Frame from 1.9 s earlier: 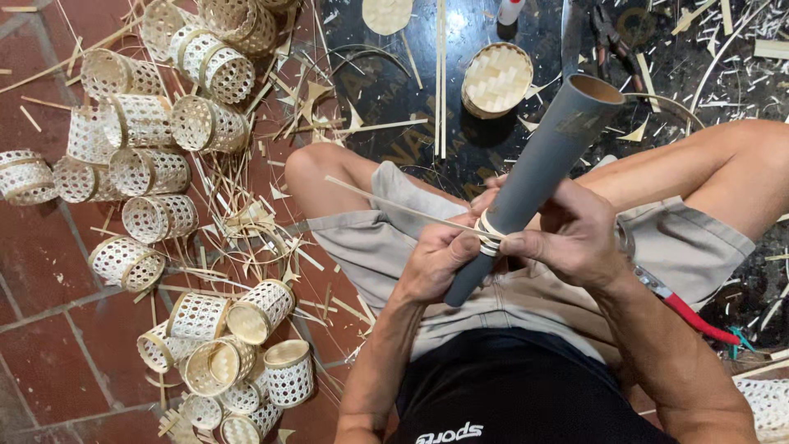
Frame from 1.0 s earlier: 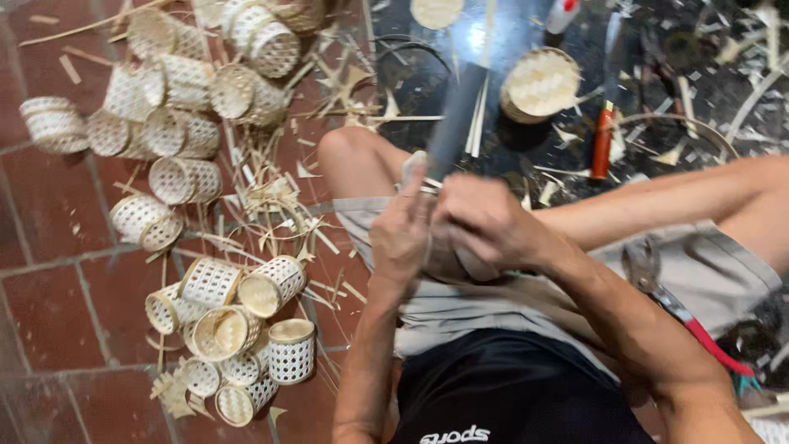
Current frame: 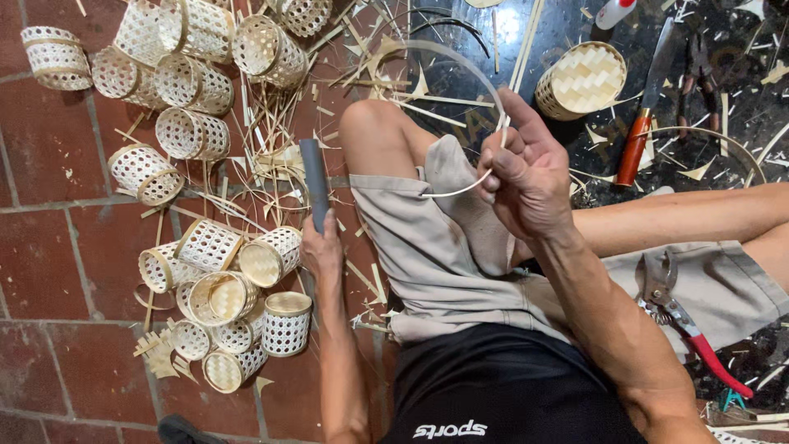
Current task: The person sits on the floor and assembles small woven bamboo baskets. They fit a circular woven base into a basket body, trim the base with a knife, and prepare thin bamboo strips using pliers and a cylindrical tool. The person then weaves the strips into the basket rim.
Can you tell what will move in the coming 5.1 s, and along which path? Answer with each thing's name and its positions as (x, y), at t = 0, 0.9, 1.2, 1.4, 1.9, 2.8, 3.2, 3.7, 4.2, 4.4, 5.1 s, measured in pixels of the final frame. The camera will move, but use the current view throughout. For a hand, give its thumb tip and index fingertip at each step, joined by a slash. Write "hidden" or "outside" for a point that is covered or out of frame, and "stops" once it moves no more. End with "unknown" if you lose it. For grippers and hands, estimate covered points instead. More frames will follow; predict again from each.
gray plastic pipe: (317, 191) (370, 254) (370, 254) (370, 254) (370, 254) (370, 254) (370, 254) (370, 254) (370, 254) hidden hidden
curled bamboo strip: (498, 105) (488, 156) (492, 140) (477, 134) (480, 131) (478, 152) (438, 218) (471, 164) (486, 167) (485, 195) (603, 156)
dark-handled pliers: (699, 76) (699, 76) (688, 61) (769, 52) (602, 218) (576, 241) (574, 259) (557, 220) (550, 228) (597, 200) outside
left hand: (330, 215)/(325, 219) (477, 213)/(484, 195) (510, 199)/(515, 187) (521, 193)/(528, 175) (545, 204)/(545, 187) (516, 216)/(511, 200) (422, 117)/(451, 115) (506, 196)/(510, 185) (488, 204)/(493, 199) (436, 187)/(443, 174) (501, 152)/(513, 152)
right hand: (503, 157)/(503, 104) (659, 116)/(683, 103) (688, 98)/(706, 84) (754, 81)/(755, 70) (599, 236)/(612, 220) (585, 263)/(596, 259) (596, 262)/(599, 255) (566, 252)/(570, 232) (572, 257)/(574, 236) (690, 150)/(701, 125) (704, 179)/(681, 151)

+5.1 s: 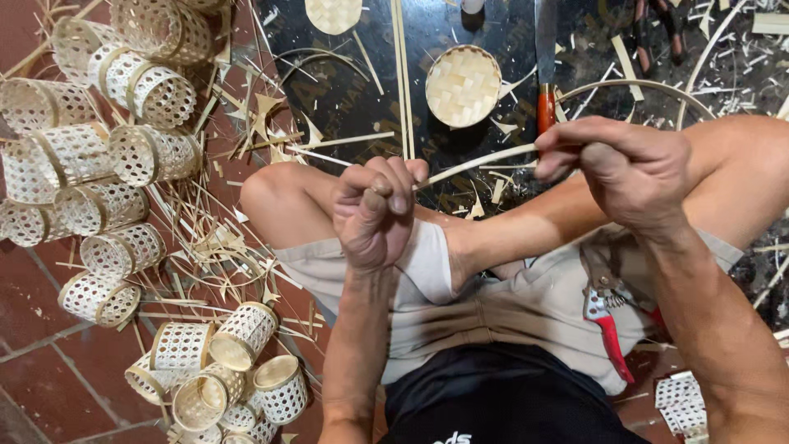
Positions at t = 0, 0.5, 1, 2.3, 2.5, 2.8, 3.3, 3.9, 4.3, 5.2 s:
curled bamboo strip: (478, 162) (495, 82) (468, 58) (469, 58) (469, 57) (466, 64) (467, 75) (466, 79) (466, 76) (484, 125)
left hand: (369, 199)/(382, 193) (431, 147)/(428, 141) (444, 149)/(452, 133) (451, 138)/(456, 122) (454, 138)/(457, 123) (450, 146)/(456, 124) (452, 154)/(456, 135) (451, 152)/(453, 142) (444, 156)/(452, 142) (443, 145)/(437, 135)
right hand: (593, 148)/(566, 121) (567, 111)/(559, 97) (496, 147)/(485, 134) (493, 133)/(483, 123) (494, 133)/(484, 122) (490, 142)/(487, 132) (490, 152)/(485, 142) (490, 150)/(496, 147) (493, 143)/(493, 141) (519, 105)/(528, 84)

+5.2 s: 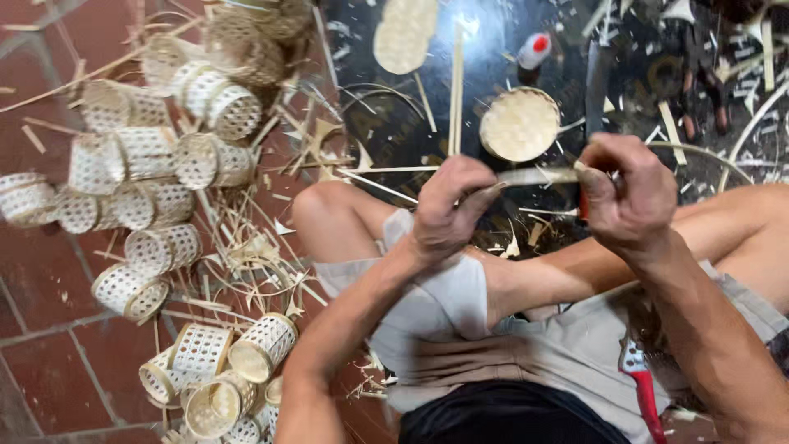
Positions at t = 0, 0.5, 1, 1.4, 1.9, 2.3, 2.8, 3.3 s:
gray plastic pipe: hidden hidden (344, 316) (344, 316) (344, 316) (293, 261) (479, 192) (533, 244)
long thin bamboo strip: (459, 89) (459, 89) (464, 78) (475, 147) (568, 201) (548, 253) (625, 411) (569, 339)
left hand: (494, 190)/(490, 180) (345, 378)/(352, 367) outside (439, 254)/(446, 236) (332, 279)/(320, 273) (325, 280)/(323, 269) (443, 265)/(483, 239) (456, 334)/(513, 316)
right hand: (575, 163)/(586, 145) (480, 36)/(479, 34) (472, 152)/(474, 141) (465, 215)/(480, 175) (584, 154)/(582, 166) (577, 209)/(572, 227) (666, 351)/(658, 355) (597, 198)/(568, 188)

